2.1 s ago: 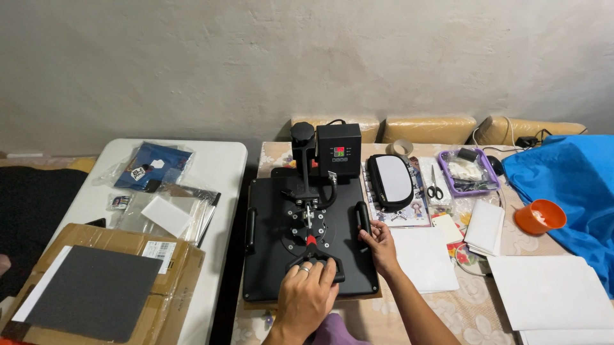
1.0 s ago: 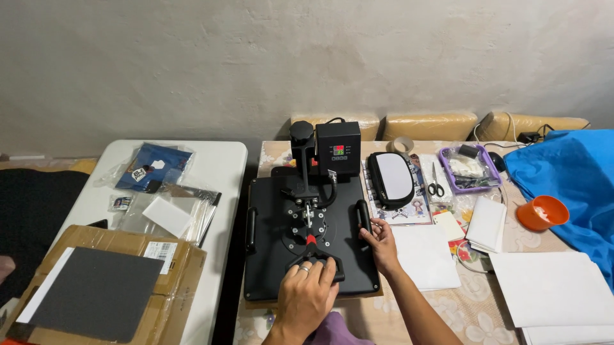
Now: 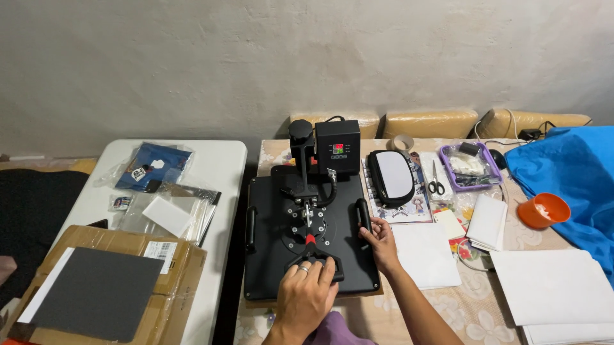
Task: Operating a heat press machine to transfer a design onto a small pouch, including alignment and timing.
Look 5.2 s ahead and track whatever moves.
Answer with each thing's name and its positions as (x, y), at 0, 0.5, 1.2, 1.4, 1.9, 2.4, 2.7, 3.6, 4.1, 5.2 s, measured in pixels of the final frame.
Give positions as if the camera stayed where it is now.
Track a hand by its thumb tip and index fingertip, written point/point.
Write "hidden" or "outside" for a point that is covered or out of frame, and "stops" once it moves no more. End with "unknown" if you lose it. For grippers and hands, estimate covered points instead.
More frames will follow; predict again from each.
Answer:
left hand: (337, 281)/(331, 260) (337, 282)/(331, 260) (337, 282)/(331, 260) (337, 281)/(331, 260) (337, 282)/(331, 260) (337, 281)/(330, 260) (337, 282)/(330, 260) (338, 281)/(331, 259) (340, 282)/(332, 262) (333, 269)/(327, 267)

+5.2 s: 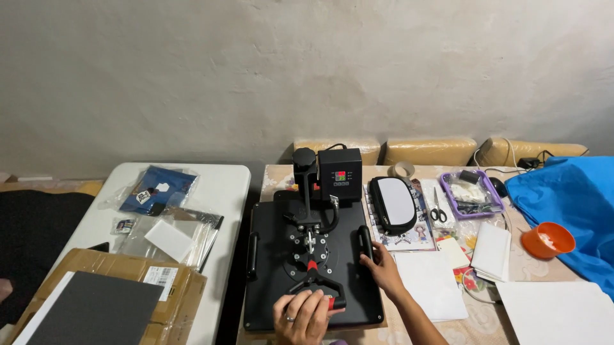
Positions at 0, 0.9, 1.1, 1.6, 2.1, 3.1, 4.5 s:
black heat press head with red lever: (312, 259) (311, 256) (310, 254) (301, 253) (256, 233) (244, 182) (244, 182)
brown protective sheet: (355, 328) (355, 328) (355, 328) (355, 328) (355, 328) (311, 270) outside
left hand: (332, 300)/(327, 298) (329, 168)/(309, 165) (325, 161)/(307, 158) (354, 299)/(340, 264) (270, 284)/(266, 270) (250, 328)/(248, 332) outside
right hand: (361, 255)/(366, 242) (364, 254)/(366, 240) (363, 256)/(366, 240) (351, 270)/(361, 252) (312, 301)/(310, 282) (383, 317)/(382, 320) outside

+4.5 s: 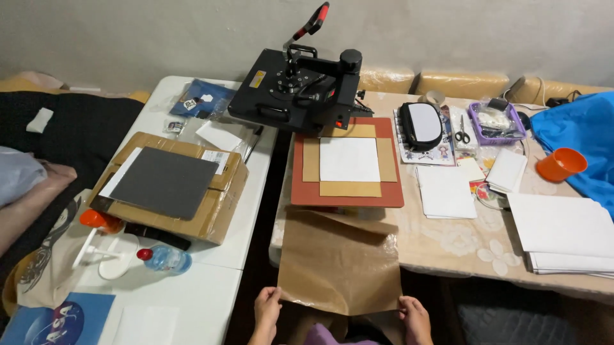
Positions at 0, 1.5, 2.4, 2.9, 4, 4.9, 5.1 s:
brown protective sheet: (340, 261) (349, 220) (354, 213) (370, 202) stops
left hand: (279, 287)/(282, 291) (328, 222)/(310, 213) (334, 224)/(329, 223) (347, 181)/(341, 184) (358, 202)/(354, 205) (337, 178)/(320, 180) (337, 176)/(323, 179)
right hand: (401, 296)/(400, 299) (364, 224)/(369, 209) (412, 208)/(413, 203) (384, 175)/(389, 169) (381, 173)/(391, 162) (379, 164)/(380, 166) (376, 165)/(377, 166)

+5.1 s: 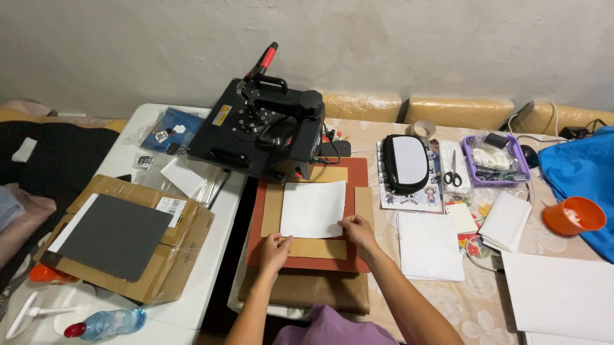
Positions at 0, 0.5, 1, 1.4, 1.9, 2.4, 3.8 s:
white sheet: (314, 210) (325, 208) (308, 238) (213, 344) outside outside outside
left hand: (294, 237)/(282, 236) (292, 240)/(299, 245) (272, 253)/(285, 251) outside outside outside outside
right hand: (340, 223)/(342, 223) (349, 223)/(354, 212) (341, 251)/(333, 227) (251, 332)/(234, 312) outside outside outside

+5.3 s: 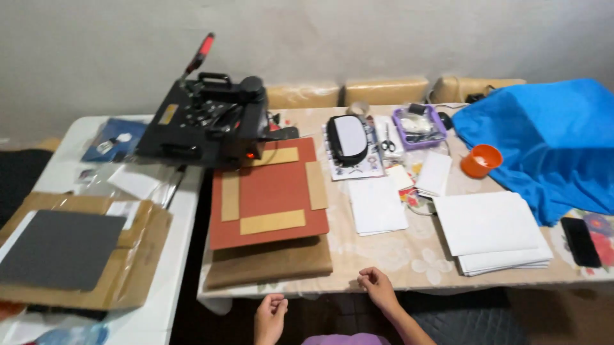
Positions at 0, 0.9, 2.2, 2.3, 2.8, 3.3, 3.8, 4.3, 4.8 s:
white sheet: (377, 204) (377, 204) (368, 204) (369, 203) (367, 198) (318, 235) (264, 279) (292, 268) (324, 218)
small white paper scrap: hidden hidden hidden hidden hidden (323, 200) (282, 232) (320, 224) (420, 194)
left hand: (285, 299)/(285, 298) (339, 239)/(338, 241) (359, 223)/(336, 221) (359, 220)/(335, 218) (330, 206)/(325, 193) (296, 250)/(292, 231) (242, 289)/(247, 269) (267, 275)/(269, 257) (308, 227)/(298, 215)
right hand: (359, 276)/(359, 274) (380, 225)/(390, 220) (386, 233)/(385, 230) (387, 230)/(397, 231) (398, 205)/(398, 200) (352, 210)/(358, 184) (289, 238)/(284, 230) (328, 233)/(325, 229) (422, 196)/(424, 196)

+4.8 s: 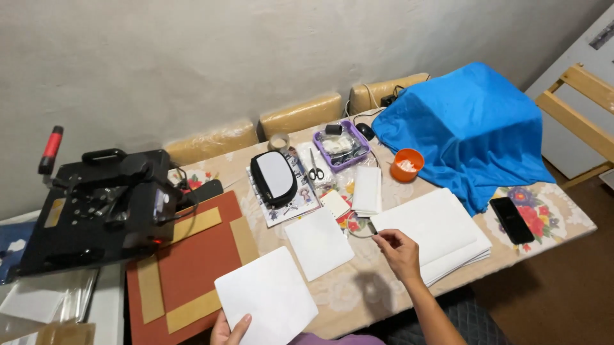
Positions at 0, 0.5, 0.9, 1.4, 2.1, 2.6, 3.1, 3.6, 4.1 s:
white sheet: (266, 298) (268, 280) (275, 283) (254, 273) (200, 267) (189, 265) stops
small white paper scrap: (372, 235) (394, 129) hidden hidden hidden hidden hidden hidden hidden
left hand: (249, 314)/(239, 295) (271, 290)/(258, 278) (264, 301)/(251, 291) (228, 297)/(223, 282) (174, 291)/(165, 285) (178, 308)/(167, 293) (176, 307)/(167, 297) (183, 319)/(170, 313) (185, 321)/(169, 313)
right hand: (375, 237)/(377, 236) (396, 131)/(396, 124) (356, 171)/(354, 168) (279, 263)/(278, 251) (221, 266)/(234, 249) (218, 267)/(225, 243) (222, 273)/(224, 242) (228, 300)/(236, 270) (230, 301)/(234, 276)

